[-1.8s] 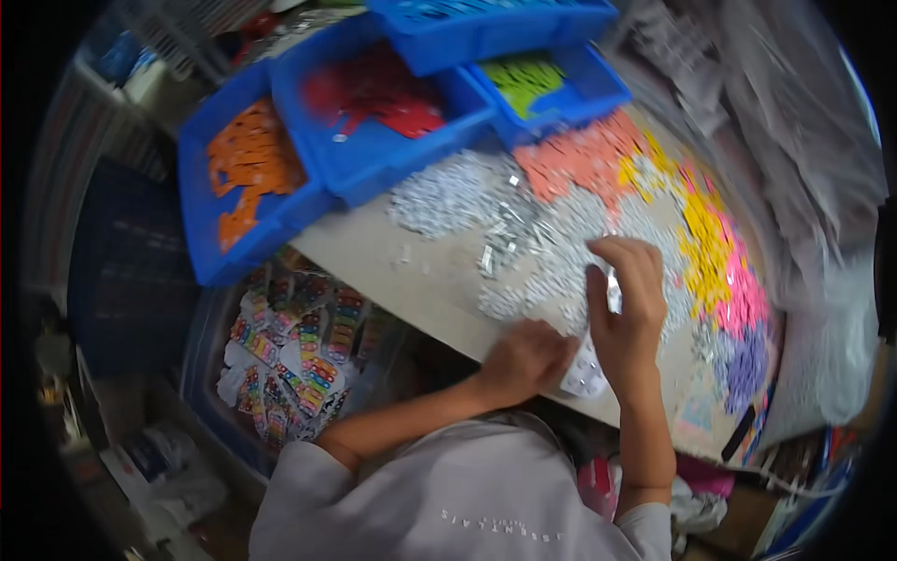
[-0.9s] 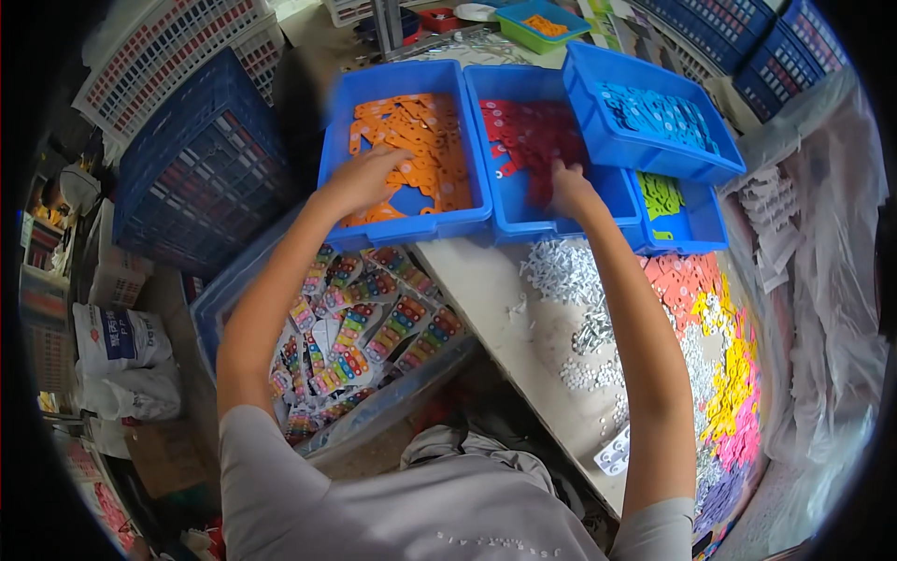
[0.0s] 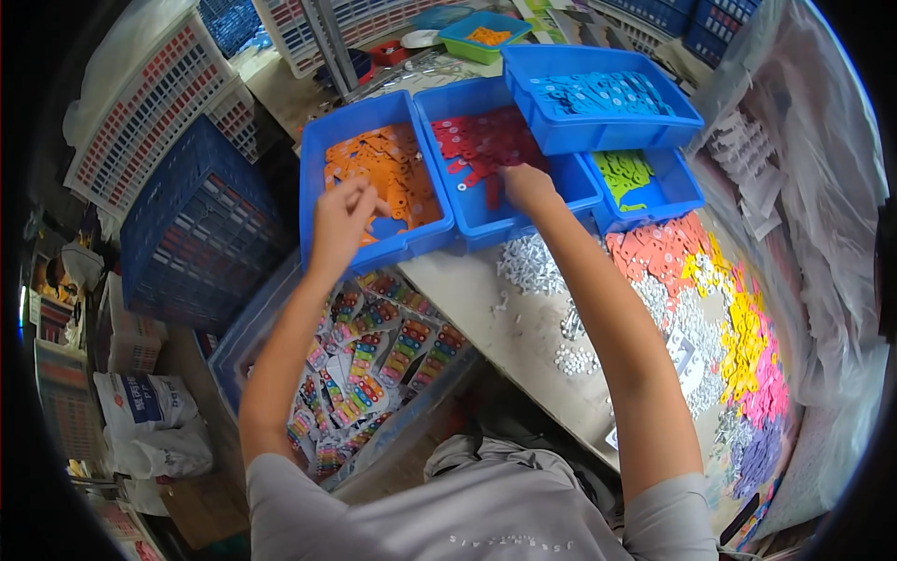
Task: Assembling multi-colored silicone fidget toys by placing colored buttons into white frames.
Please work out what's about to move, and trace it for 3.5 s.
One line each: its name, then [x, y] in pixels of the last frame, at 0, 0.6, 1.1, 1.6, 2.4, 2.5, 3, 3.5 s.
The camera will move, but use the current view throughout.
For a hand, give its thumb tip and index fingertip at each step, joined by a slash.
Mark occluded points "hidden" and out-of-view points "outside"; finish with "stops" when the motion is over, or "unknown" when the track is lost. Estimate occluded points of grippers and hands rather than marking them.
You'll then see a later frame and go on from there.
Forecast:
orange bar: [362, 217] [498, 355] [543, 349] [612, 363] [647, 330] [660, 330] [670, 349] [674, 349]
red bar: hidden [510, 183] [685, 298] [733, 397] [669, 359] stops
left hand: [371, 191]/[383, 195] [496, 357]/[496, 340] [536, 352]/[540, 348] [606, 367]/[606, 361] [639, 326]/[635, 327] [653, 324]/[646, 320] [664, 341]/[666, 332] [641, 115]/[652, 96]
right hand: [508, 181]/[503, 179] [507, 182]/[512, 177] [681, 308]/[688, 301] [727, 393]/[730, 391] [668, 363]/[680, 357] [666, 362]/[686, 347] [662, 362]/[705, 338] [670, 364]/[700, 341]

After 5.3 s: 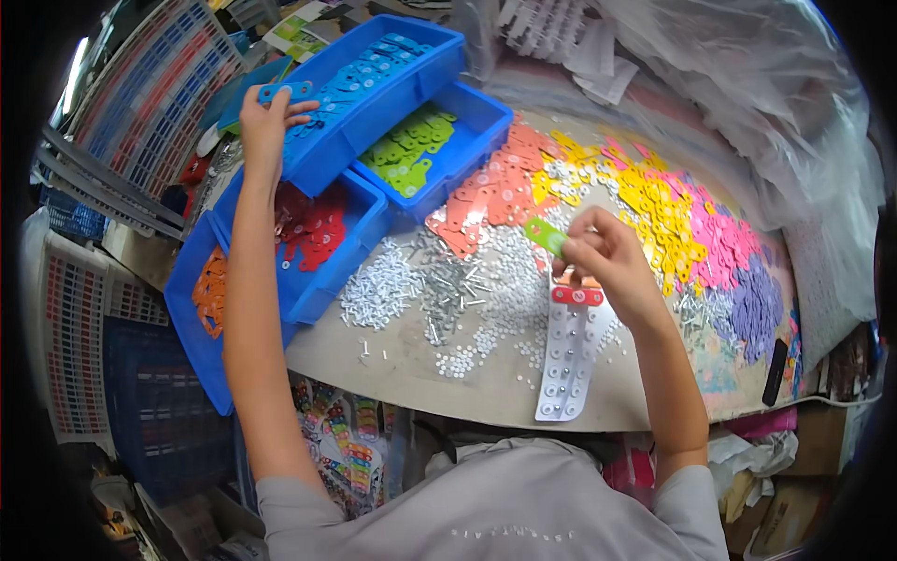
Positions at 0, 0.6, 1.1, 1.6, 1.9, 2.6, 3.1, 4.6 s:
blue bar: [286, 93] [550, 319] [579, 313] stops
green bar: [548, 237] [571, 332] stops
salmon bar: hidden hidden hidden hidden [480, 230] [517, 241] [569, 311] [570, 354]
yellow bar: hidden hidden hidden hidden hidden hidden [671, 278] [568, 371]
left hand: [291, 87]/[290, 85] [527, 319]/[526, 312] [566, 313]/[560, 303] [526, 260]/[521, 251] [476, 213]/[468, 207] [492, 232]/[486, 234] [540, 305]/[541, 311] [556, 347]/[550, 344]
right hand: [563, 237]/[566, 233] [579, 335]/[586, 331] [572, 333]/[610, 291] [575, 335]/[607, 296] [577, 333]/[603, 299] [672, 277]/[680, 279] [667, 282]/[676, 289] [574, 373]/[595, 364]

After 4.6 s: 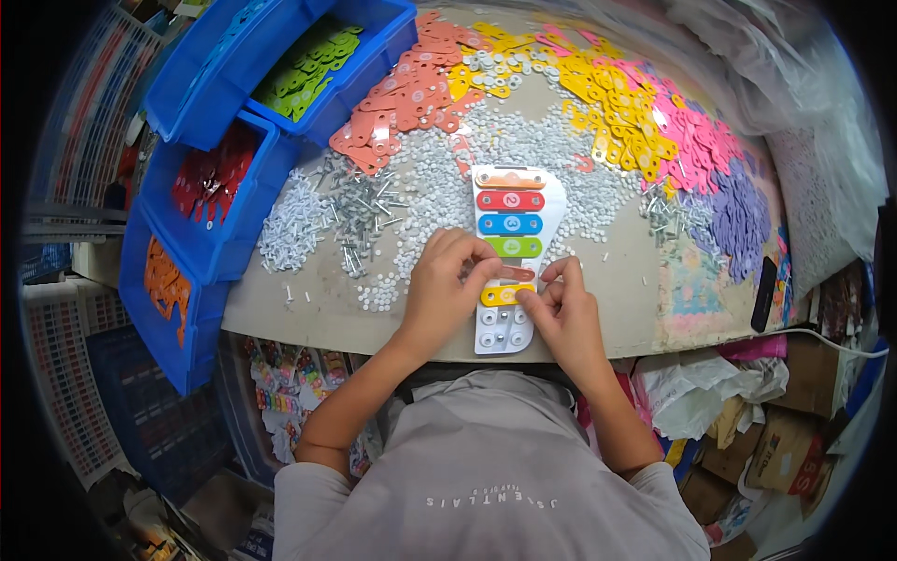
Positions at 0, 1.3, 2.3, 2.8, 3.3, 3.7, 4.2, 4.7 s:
pink bar: hidden hidden [554, 37] [552, 170] [515, 341] [507, 327] [503, 318] [508, 315]
left hand: [495, 266]/[488, 263] [441, 281]/[441, 279] [453, 281]/[451, 277] [451, 281]/[449, 274] [506, 332]/[498, 331] [480, 313]/[463, 279] [490, 310]/[474, 272] [490, 310]/[478, 277]
right hand: [522, 294]/[547, 282] [647, 133]/[647, 123] [553, 42]/[567, 47] [575, 168]/[579, 173] [519, 346]/[519, 328] [523, 314]/[533, 315] [529, 307]/[543, 310] [528, 310]/[544, 316]

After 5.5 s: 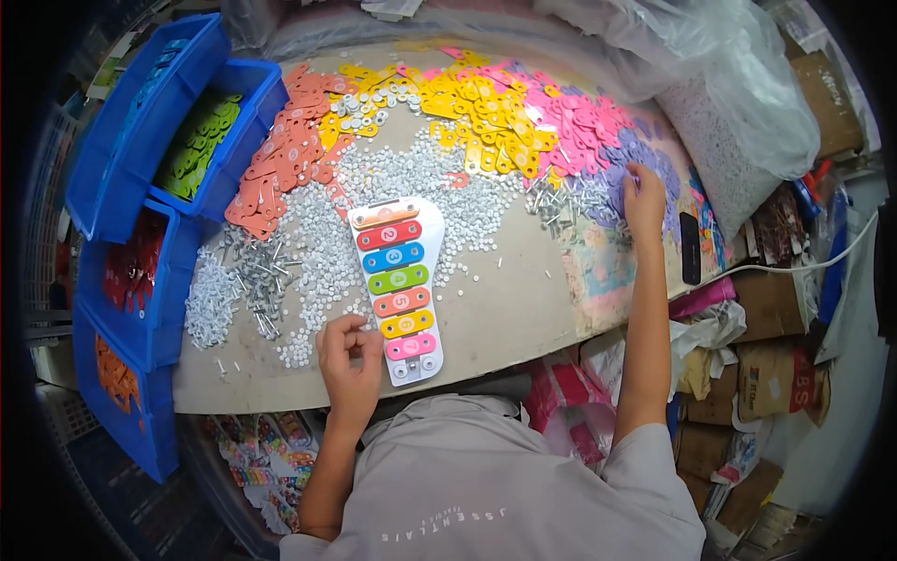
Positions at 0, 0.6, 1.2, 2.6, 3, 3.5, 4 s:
purple bar: hidden [633, 175] [462, 343] [415, 370] stops
left hand: [371, 334]/[358, 322] [363, 340]/[362, 335] [393, 355]/[389, 342] [274, 337]/[268, 330] [232, 317]/[227, 314] [224, 315]/[219, 305] [230, 320]/[227, 307]
right hand: [629, 176]/[631, 167] [631, 177]/[634, 172] [473, 324]/[465, 314] [470, 323]/[476, 333] [470, 319]/[474, 324] [613, 222]/[618, 220] [637, 238]/[640, 236]

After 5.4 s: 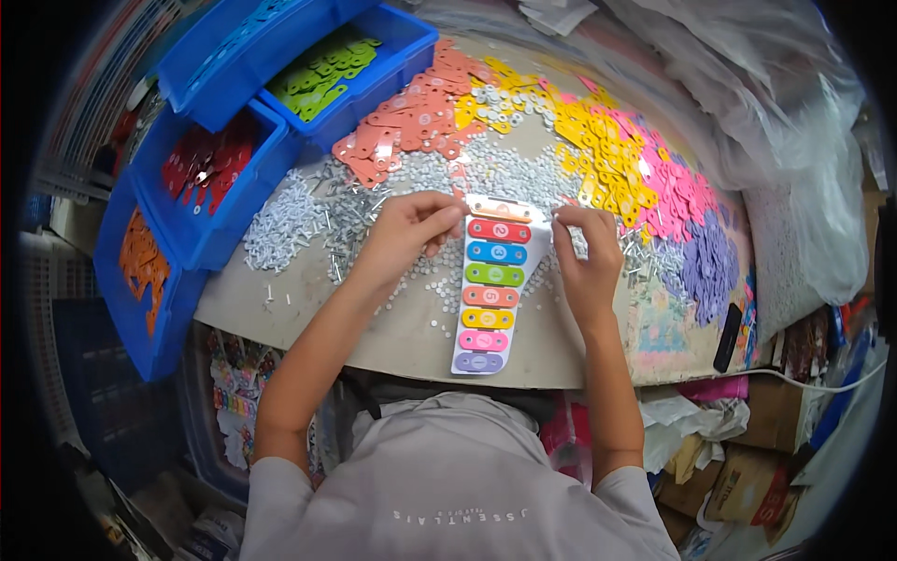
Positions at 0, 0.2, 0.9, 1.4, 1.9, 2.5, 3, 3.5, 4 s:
small white pin: [465, 206] [480, 204] stops
small white pin: [552, 216] [530, 211] [523, 212] stops
small white pin: hidden hidden hidden hidden hidden [327, 200] [453, 243] [480, 228] [482, 230]
small white pin: hidden hidden hidden hidden hidden hidden [693, 306] [560, 236] [524, 231]
left hand: [457, 212]/[465, 212] [478, 198]/[481, 203] [493, 205]/[476, 212] [479, 204]/[464, 209] [323, 201]/[321, 198] [327, 200]/[322, 194] [448, 248]/[455, 246] [481, 223]/[482, 225] [484, 221]/[468, 207]
right hand: [562, 227]/[565, 222] [542, 217]/[545, 212] [529, 208]/[535, 223] [544, 211]/[549, 221] [674, 295]/[678, 289] [686, 302]/[691, 298] [693, 300]/[691, 309] [564, 241]/[567, 239] [531, 236]/[540, 231]

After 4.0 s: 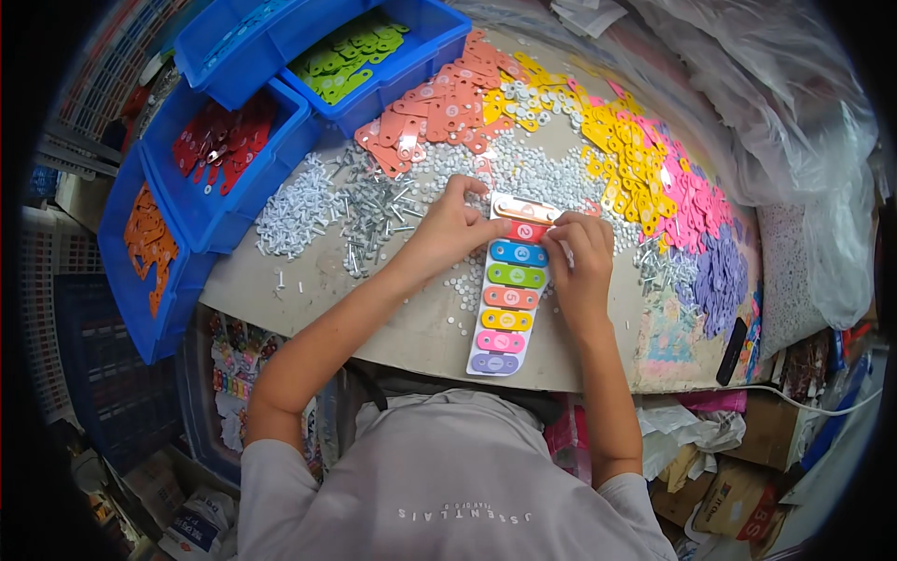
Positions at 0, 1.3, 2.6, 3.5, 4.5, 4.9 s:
small white pin: hidden [347, 188] [500, 249] stops
small white pin: hidden [700, 314] [549, 257] stops
left hand: [506, 219]/[489, 204] [348, 193]/[346, 186] [491, 247]/[497, 246] [505, 245]/[484, 219] [509, 251]/[494, 218] [332, 196]/[329, 192]
right hand: [551, 237]/[561, 234] [694, 308]/[698, 305] [562, 263]/[563, 253] [556, 265]/[566, 252] [544, 253]/[557, 229] [691, 298]/[705, 287]

